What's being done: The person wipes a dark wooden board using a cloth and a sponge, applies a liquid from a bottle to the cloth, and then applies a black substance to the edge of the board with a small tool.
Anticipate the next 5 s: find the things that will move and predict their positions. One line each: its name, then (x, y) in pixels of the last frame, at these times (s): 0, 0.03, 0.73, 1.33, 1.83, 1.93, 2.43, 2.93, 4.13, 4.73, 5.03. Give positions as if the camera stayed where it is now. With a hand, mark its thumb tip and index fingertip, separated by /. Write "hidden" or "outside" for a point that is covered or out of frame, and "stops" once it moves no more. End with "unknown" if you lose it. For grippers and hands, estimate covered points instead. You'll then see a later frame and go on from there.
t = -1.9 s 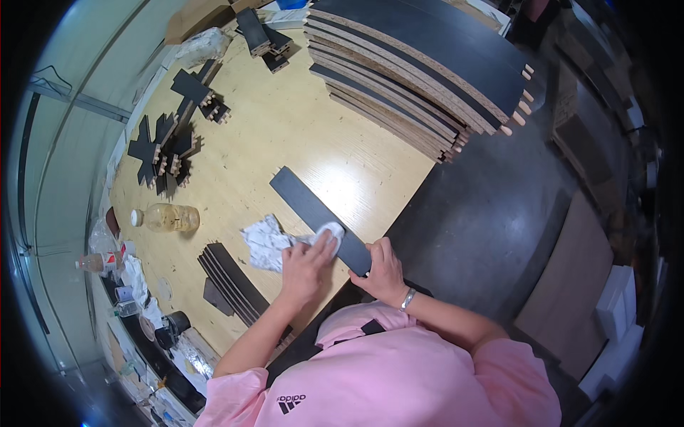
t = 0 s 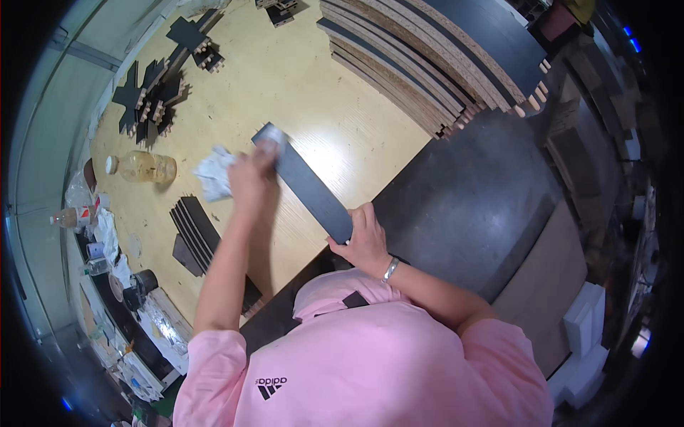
dark wooden board with dowels: (306, 185) (307, 184) (327, 199) (322, 208) (290, 214) (282, 215) (289, 248) (306, 189) hidden hidden hidden
dark wooden board with dowels: (212, 239) (212, 239) (212, 239) (212, 239) (212, 239) (212, 239) (212, 239) (212, 239) (212, 239) (238, 249) (244, 259)
stained white cloth: (220, 171) (212, 169) (250, 170) (243, 171) (211, 219) (204, 236) (242, 282) (239, 250) (174, 315) (192, 301) (214, 240)
left hand: (278, 185)/(287, 167) (260, 170)/(268, 150) (289, 196)/(305, 171) (239, 176)/(244, 149) (265, 262)/(291, 247) (266, 258)/(289, 243) (221, 236)/(227, 213) (205, 220)/(218, 207) (144, 312)/(141, 299) (192, 306)/(179, 286) (238, 271)/(235, 256)
right hand: (333, 239)/(351, 212) (332, 238)/(350, 212) (371, 228)/(353, 246) (379, 238)/(366, 256) (365, 272)/(350, 258) (369, 278)/(354, 261) (377, 284)/(362, 279) (355, 261)/(372, 208) (244, 252)/(256, 237) (260, 244)/(248, 237) (273, 245)/(248, 239)

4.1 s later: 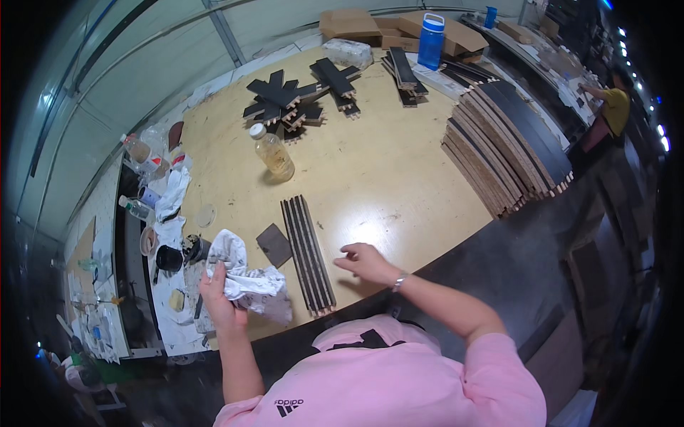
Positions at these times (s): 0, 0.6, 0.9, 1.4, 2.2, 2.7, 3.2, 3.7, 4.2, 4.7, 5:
dark wooden board with dowels: (317, 253) (345, 250) (367, 251) (365, 262) (377, 234) (369, 263) (368, 270) (382, 256) (408, 229) (384, 223) (330, 241)
stained white cloth: (250, 282) (283, 274) (340, 232) (309, 218) (329, 264) (325, 211) (326, 222) (330, 263) (373, 311) (319, 227) (292, 233)
left hand: (219, 264)/(219, 252) (284, 278)/(279, 256) (346, 263)/(359, 246) (344, 244)/(357, 232) (369, 297)/(386, 286) (321, 197)/(329, 184) (331, 229)/(343, 214) (359, 297)/(374, 289) (357, 315)/(369, 308) (340, 263)/(340, 248) (239, 285)/(239, 281)
right hand: (335, 259)/(343, 254) (363, 254)/(348, 247) (388, 250)/(365, 242) (393, 261)/(366, 258) (407, 240)/(377, 238) (400, 270)/(373, 259) (402, 277)/(373, 269) (410, 269)/(385, 261) (433, 238)/(401, 236) (415, 248)/(380, 243) (365, 253)/(338, 254)

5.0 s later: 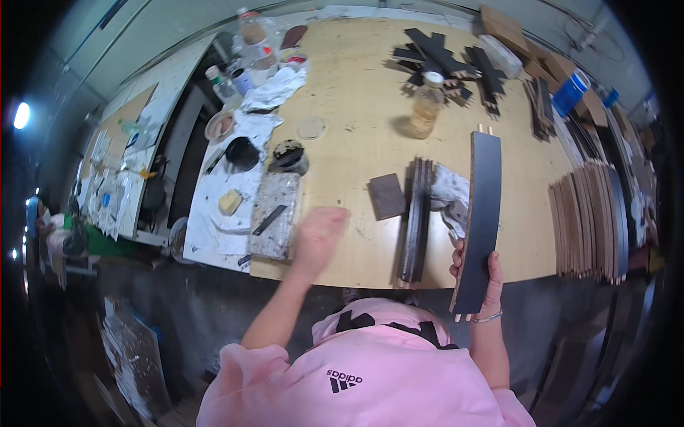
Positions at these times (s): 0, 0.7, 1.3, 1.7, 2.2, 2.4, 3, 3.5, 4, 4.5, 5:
dark wooden board with dowels: (482, 225) (402, 226) (416, 245) (406, 238) (406, 220) (407, 212) (427, 183) (447, 183) (451, 189) (453, 194) (459, 206)
small black blade tool: (289, 159) (292, 160) (294, 155) (293, 158) (282, 158) (281, 159) (344, 214) (373, 241) (378, 243) (382, 252) (385, 262)
left hand: (339, 221)/(341, 217) (284, 172)/(284, 164) (287, 156)/(288, 158) (288, 154)/(289, 154) (274, 155)/(276, 155) (273, 157)/(276, 157) (324, 210)/(335, 207) (355, 254)/(364, 241) (360, 256)/(369, 245) unknown
right hand: (498, 251)/(466, 239) (416, 250)/(402, 235) (422, 270)/(416, 248) (414, 261)/(408, 240) (416, 239)/(404, 223) (415, 232)/(403, 216) (427, 201)/(425, 178) (446, 202)/(442, 179) (451, 207)/(444, 185) (452, 215)/(447, 191) (459, 229)/(454, 204)

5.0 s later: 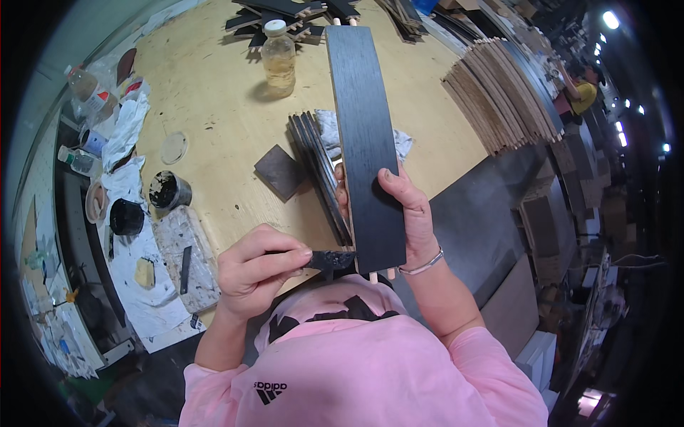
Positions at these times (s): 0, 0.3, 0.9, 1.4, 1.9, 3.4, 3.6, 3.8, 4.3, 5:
dark wooden board with dowels: (368, 146) (379, 150) (391, 157) (402, 159) (383, 193) (390, 225) (391, 225) (393, 226) stops
small black blade tool: (321, 259) (331, 266) (345, 271) (349, 264) (323, 238) (304, 181) (309, 184) (310, 186) (314, 194) (314, 191)
left hand: (305, 272)/(310, 258) (315, 276)/(320, 260) (325, 277)/(334, 262) (333, 272)/(342, 258) (310, 252)/(308, 235) (288, 199)/(286, 186) (290, 200)/(289, 187) (292, 202)/(291, 187) (294, 206)/(297, 192) (296, 206)/(299, 189)
right hand: (381, 173)/(360, 146) (391, 176)/(368, 150) (401, 184)/(380, 156) (411, 191)/(394, 157) (417, 243)/(380, 203) (426, 278)/(390, 245) (427, 278)/(392, 245) (425, 277)/(392, 245) (426, 278)/(395, 243) (427, 281)/(399, 243)

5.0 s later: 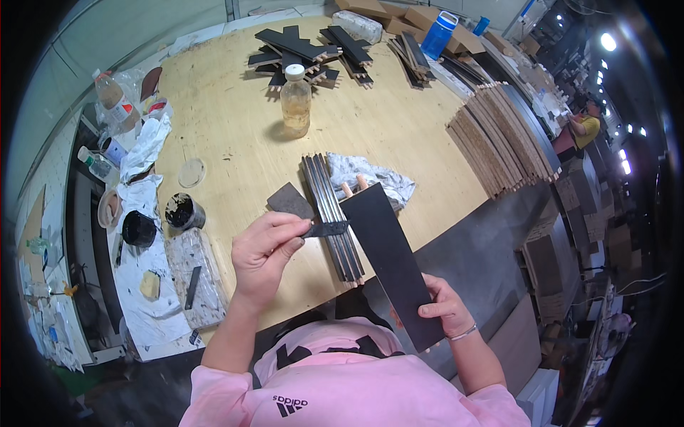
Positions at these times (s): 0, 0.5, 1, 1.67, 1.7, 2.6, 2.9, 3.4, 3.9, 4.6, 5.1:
dark wooden board with dowels: (393, 268) (395, 271) (393, 271) (391, 268) (396, 269) (422, 247) (433, 230) (446, 223) (443, 226) (466, 172) (461, 177)
stained white cloth: (376, 179) (376, 179) (376, 179) (376, 179) (376, 179) (376, 179) (385, 174) (424, 144) (436, 150) (423, 243) (416, 217)
small black blade tool: (321, 228) (325, 231) (320, 231) (303, 230) (297, 227) (186, 210) (180, 211) stops
left hand: (304, 240)/(307, 225) (305, 241)/(310, 226) (300, 240)/(304, 226) (287, 244)/(289, 228) (279, 241)/(280, 226) (194, 212)/(188, 200) (357, 192)/(351, 168) (382, 164)/(391, 144) (395, 168)/(418, 157) (404, 264)/(415, 255) (411, 230)/(412, 223)
right hand: (420, 314)/(396, 279) (422, 316)/(398, 280) (421, 317)/(397, 283) (421, 314)/(397, 280) (422, 313)/(398, 279) (435, 282)/(421, 258) (443, 258)/(431, 237) (452, 248)/(441, 227) (449, 251)/(436, 230) (479, 184)/(462, 177) (473, 183)/(453, 181)

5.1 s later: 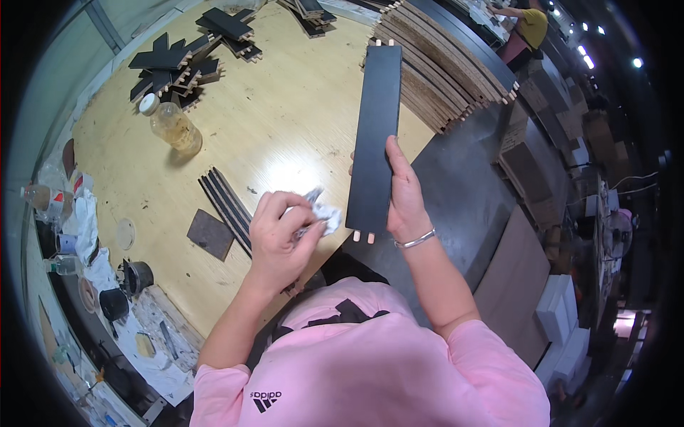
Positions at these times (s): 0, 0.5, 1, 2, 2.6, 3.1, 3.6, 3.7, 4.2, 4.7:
dark wooden board with dowels: (375, 137) (372, 142) (289, 170) (272, 182) (321, 165) (328, 161) (332, 226) (338, 230) (356, 223) (366, 202)
stained white cloth: (318, 217) (262, 189) (258, 182) stops
yellow sponge: (144, 345) (144, 345) (144, 345) (277, 307) (295, 278) (250, 259) (247, 190) (252, 194) (253, 229) (271, 243)
left hand: (322, 229)/(318, 222) (292, 234)/(290, 217) (161, 351)/(154, 347) (278, 324)/(275, 316) (285, 295)/(292, 285) (257, 280)/(256, 264) (248, 224)/(238, 193) (253, 226)/(245, 196) (254, 249)/(247, 223) (273, 262)/(262, 235)
right hand: (393, 139)/(364, 146) (389, 137)/(360, 144) (298, 160)/(276, 180) (282, 174)/(258, 205) (332, 150)/(300, 184) (350, 150)/(310, 189) (372, 242)/(346, 254) (379, 246)/(352, 256) (393, 245)/(369, 253) (380, 220)/(353, 194)

